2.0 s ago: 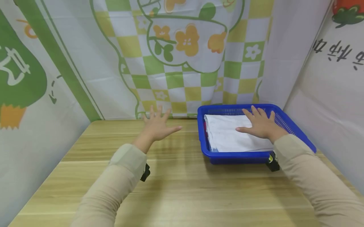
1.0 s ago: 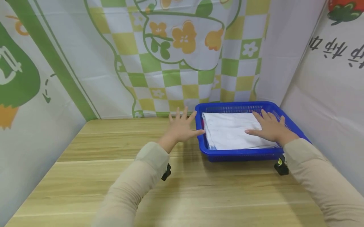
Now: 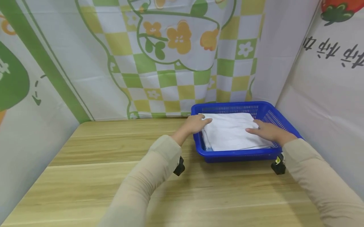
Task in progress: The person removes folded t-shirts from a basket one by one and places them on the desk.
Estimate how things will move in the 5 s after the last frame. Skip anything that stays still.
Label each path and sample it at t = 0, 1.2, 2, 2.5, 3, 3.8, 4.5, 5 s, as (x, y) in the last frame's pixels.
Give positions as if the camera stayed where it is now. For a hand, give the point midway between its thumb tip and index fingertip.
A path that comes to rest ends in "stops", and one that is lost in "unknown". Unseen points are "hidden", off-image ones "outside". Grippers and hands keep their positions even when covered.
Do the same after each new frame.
white folded t-shirt with blue patch: (234, 131) (235, 131) (235, 131) (237, 130) (237, 129) (234, 125) (232, 120) (219, 118)
left hand: (202, 117) (203, 113) (204, 118) (204, 119) (204, 117) (202, 111) (199, 104) (186, 102)
right hand: (244, 124) (250, 127) (251, 129) unknown

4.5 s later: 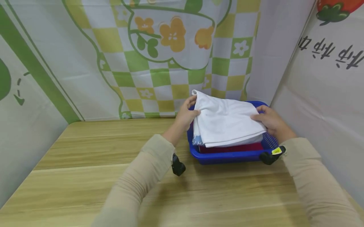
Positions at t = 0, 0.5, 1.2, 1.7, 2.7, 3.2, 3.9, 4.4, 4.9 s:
white folded t-shirt with blue patch: (227, 121) (214, 119) (182, 117) (163, 118) (141, 133) (144, 140) (147, 141) stops
left hand: (193, 105) (180, 102) (149, 101) (129, 104) (111, 120) (115, 128) (118, 133) (114, 131) (118, 122)
right hand: (245, 115) (233, 113) (206, 111) (185, 111) (164, 126) (166, 136) (171, 137) (162, 131) (154, 126)

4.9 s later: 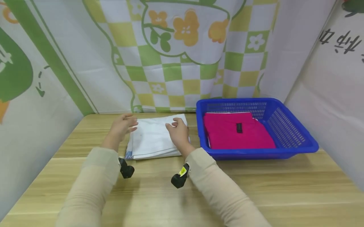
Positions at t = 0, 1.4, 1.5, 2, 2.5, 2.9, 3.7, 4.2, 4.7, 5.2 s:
left hand: (131, 116) (182, 109) (187, 111) (206, 119) (214, 123) (216, 125) (212, 124) (215, 122) (216, 120) (214, 121)
right hand: (166, 120) (219, 110) (222, 110) (239, 114) (251, 120) (258, 124) (260, 133) (260, 135) (256, 134) (256, 135)

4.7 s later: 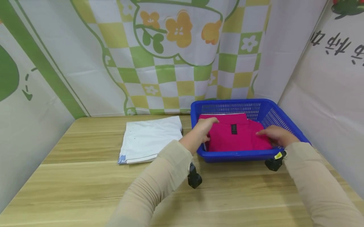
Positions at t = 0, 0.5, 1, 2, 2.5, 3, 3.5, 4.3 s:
magenta folded t-shirt: (234, 133) (235, 133) (236, 133) (235, 123) (225, 118) (208, 116) (187, 117) (151, 125)
left hand: (211, 121) (208, 123) (207, 122) (204, 114) (193, 108) (176, 106) (154, 108) (122, 116)
right hand: (250, 136) (250, 136) (249, 133) (251, 120) (243, 115) (228, 113) (207, 113) (171, 119)

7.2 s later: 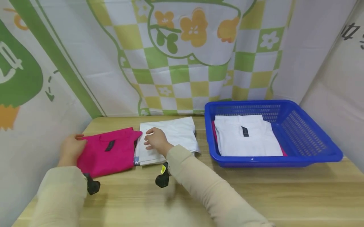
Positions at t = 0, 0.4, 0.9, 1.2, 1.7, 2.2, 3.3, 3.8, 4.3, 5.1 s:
left hand: (85, 135) (104, 119) (133, 109) (153, 108) (183, 113) (209, 121) (229, 133) (222, 130) (222, 128) (222, 126)
right hand: (142, 135) (158, 120) (181, 112) (195, 113) (221, 116) (247, 123) (269, 136) (267, 141) (268, 141) (265, 138)

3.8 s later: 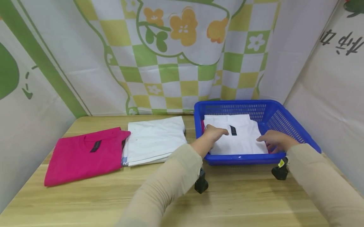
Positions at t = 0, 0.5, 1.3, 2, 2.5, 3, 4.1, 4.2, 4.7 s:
white folded t-shirt with black label: (235, 135) (235, 135) (236, 135) (237, 135) (237, 135) (237, 135) (239, 122) (237, 122) (220, 123)
left hand: (212, 129) (212, 127) (212, 125) (210, 126) (208, 127) (209, 125) (206, 112) (203, 112) (186, 112)
right hand: (254, 139) (255, 139) (252, 137) (251, 138) (252, 137) (252, 137) (256, 124) (254, 123) (240, 124)

